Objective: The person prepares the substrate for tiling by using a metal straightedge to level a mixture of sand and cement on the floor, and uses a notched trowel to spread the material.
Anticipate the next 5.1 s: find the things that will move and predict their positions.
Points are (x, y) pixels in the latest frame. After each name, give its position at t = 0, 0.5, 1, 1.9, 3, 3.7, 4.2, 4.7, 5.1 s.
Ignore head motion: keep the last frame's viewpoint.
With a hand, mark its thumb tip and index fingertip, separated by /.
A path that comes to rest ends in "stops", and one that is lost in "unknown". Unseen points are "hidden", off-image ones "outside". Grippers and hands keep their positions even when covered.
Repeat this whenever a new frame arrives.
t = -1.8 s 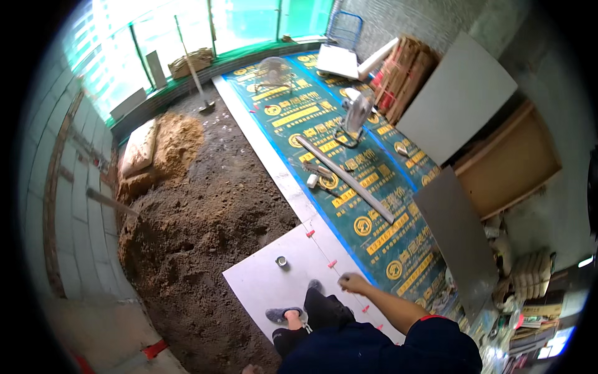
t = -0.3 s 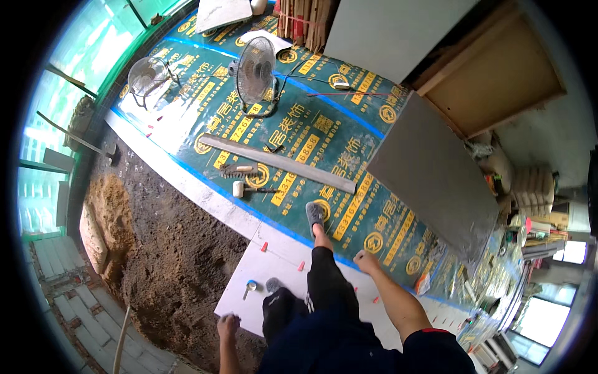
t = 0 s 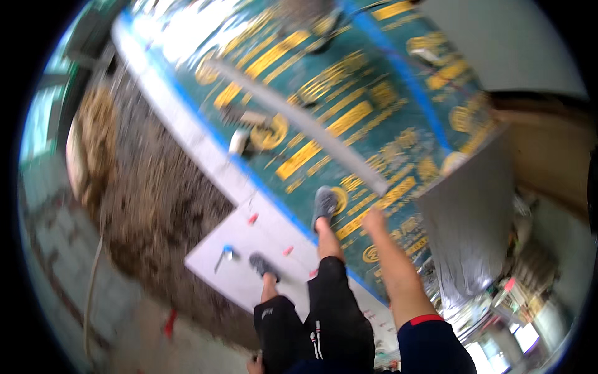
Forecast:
long metal straightedge: (301, 120) (301, 120) (299, 113) (265, 369) (295, 321) (288, 324) (282, 320) (271, 338) (271, 336)
crumpled gray rag: hidden hidden hidden (432, 274) (432, 274) (432, 274) (428, 270) (414, 310) (367, 353)
left hand: (262, 352)/(263, 352) (322, 351)/(319, 353) (353, 336)/(356, 339) (411, 326)/(413, 321) (426, 328)/(423, 318) (417, 278)/(421, 272) (428, 266)/(431, 262) (416, 306)/(414, 303) (377, 351)/(376, 349)
right hand: (365, 216)/(374, 206) (334, 158)/(344, 132) (345, 153)/(348, 138) (354, 364)/(339, 365) (315, 351)/(290, 353) outside outside outside (277, 371)/(262, 366)

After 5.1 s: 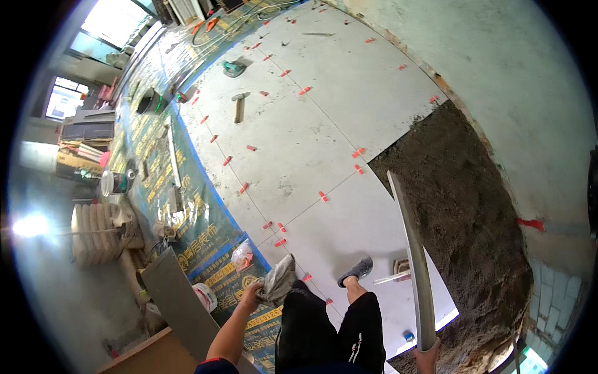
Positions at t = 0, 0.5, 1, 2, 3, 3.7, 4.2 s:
long metal straightedge: (420, 280) (422, 228) (423, 152) (447, 143) (440, 143) (431, 168) (433, 168)
crumpled gray rag: (278, 279) (306, 253) (274, 214) (324, 161) (376, 136) (361, 156) (401, 165)
left hand: (262, 284)/(265, 284) (299, 255)/(301, 258) (275, 214)/(268, 220) (319, 162)/(308, 155) (376, 130)/(376, 125) (362, 157)/(359, 151) (402, 157)/(403, 152)
right hand: (416, 349)/(435, 339) (428, 308)/(447, 293) (433, 225)/(445, 211) (435, 233)/(448, 223) (430, 229)/(444, 218) (422, 216)/(435, 207) (426, 224)/(435, 214)

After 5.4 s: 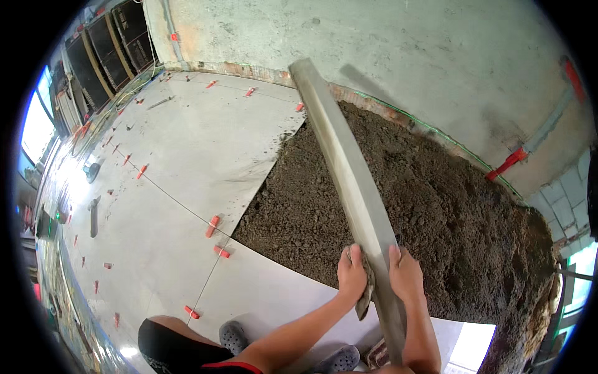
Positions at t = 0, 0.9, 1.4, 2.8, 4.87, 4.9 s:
long metal straightedge: (364, 210) (388, 220) (381, 214) (414, 291) (338, 289) (327, 293)
crumpled gray rag: (365, 285) (366, 240) (359, 232) (286, 167) (159, 272) (159, 272)
left hand: (356, 246)/(362, 253) (366, 224)/(360, 211) (367, 228)/(359, 226) (288, 168)/(278, 162) (253, 282)/(245, 266) (255, 290)/(247, 275)
right hand: (394, 247)/(396, 258) (419, 280)/(416, 288) (410, 268)/(409, 275) (447, 343)/(444, 350) outside outside

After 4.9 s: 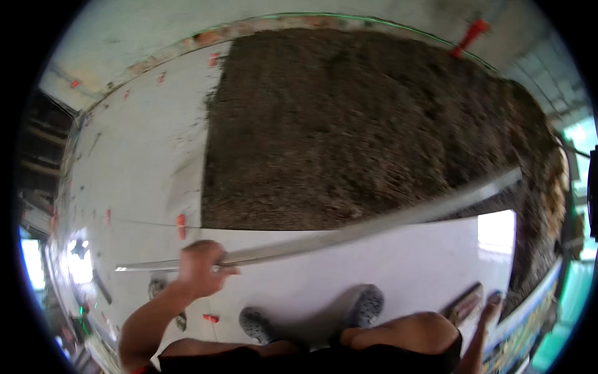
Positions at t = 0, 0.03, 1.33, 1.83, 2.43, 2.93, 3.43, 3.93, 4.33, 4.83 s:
long metal straightedge: (322, 240) (312, 250) (306, 212) (250, 233) (329, 207) (366, 169) (372, 170) (338, 211) (325, 232) (314, 245)
left hand: (230, 277)/(214, 266) (237, 284)/(220, 273) (336, 243)/(338, 234) (249, 239)/(243, 224) (355, 248)/(357, 237) (384, 236)/(390, 227) (385, 216)/(384, 192) (367, 260)/(367, 240) (358, 275)/(359, 267) (348, 283)/(349, 277)
right hand: (480, 292)/(487, 286) (484, 282)/(495, 275) (427, 293)/(433, 288) (371, 301)/(372, 288) (400, 322)/(406, 312) (411, 316)/(419, 309) (423, 318)/(430, 313) (420, 312)/(426, 306) (423, 304)/(429, 297) (425, 303)/(430, 296)

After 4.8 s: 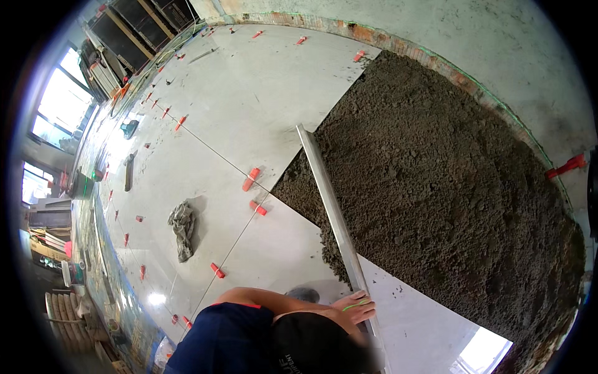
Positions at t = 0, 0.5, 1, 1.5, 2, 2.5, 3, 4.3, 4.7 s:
long metal straightedge: (353, 266) (337, 261) (364, 242) (368, 237) (365, 239) (370, 236) (371, 239) (365, 237) (366, 243)
left hand: (362, 317)/(368, 312) (348, 311)/(356, 305) (349, 311)/(365, 305) (306, 219)/(313, 211) (277, 184)/(257, 177) (314, 162)/(291, 154) (342, 251)/(350, 231) (300, 216)/(286, 186) (351, 275)/(360, 243)
right hand: (397, 373)/(404, 371) outside stops

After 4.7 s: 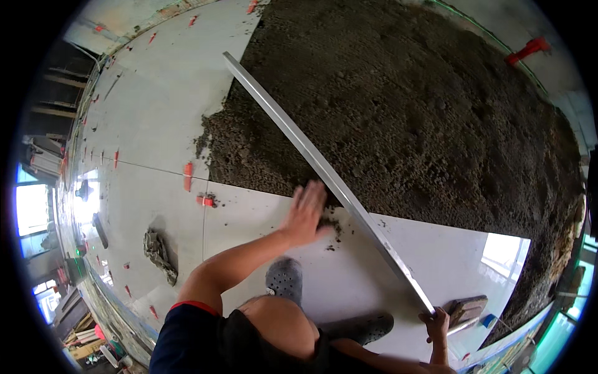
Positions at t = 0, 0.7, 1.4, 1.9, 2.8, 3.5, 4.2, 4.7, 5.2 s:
long metal straightedge: (336, 185) (357, 219) (360, 237) (356, 240) (282, 226) (324, 163) (309, 186) (313, 185) (304, 192)
rectangular trowel with white handle: (465, 313) (465, 313) (452, 330) (408, 367) hidden hidden hidden hidden hidden
left hand: (328, 227)/(322, 191) (328, 199)/(352, 177) (311, 180)/(340, 162) (309, 177)/(337, 161) (302, 246)/(309, 241) (318, 169)/(326, 160) (264, 196)/(233, 196) (258, 191)/(230, 186) (334, 215)/(291, 194)
right hand: (423, 317)/(430, 313) (431, 355)/(445, 347) (437, 349)/(435, 354) outside (420, 321)/(430, 319) (418, 296)/(425, 295) (417, 307)/(426, 304) (418, 308)/(427, 306) (423, 316)/(431, 311)

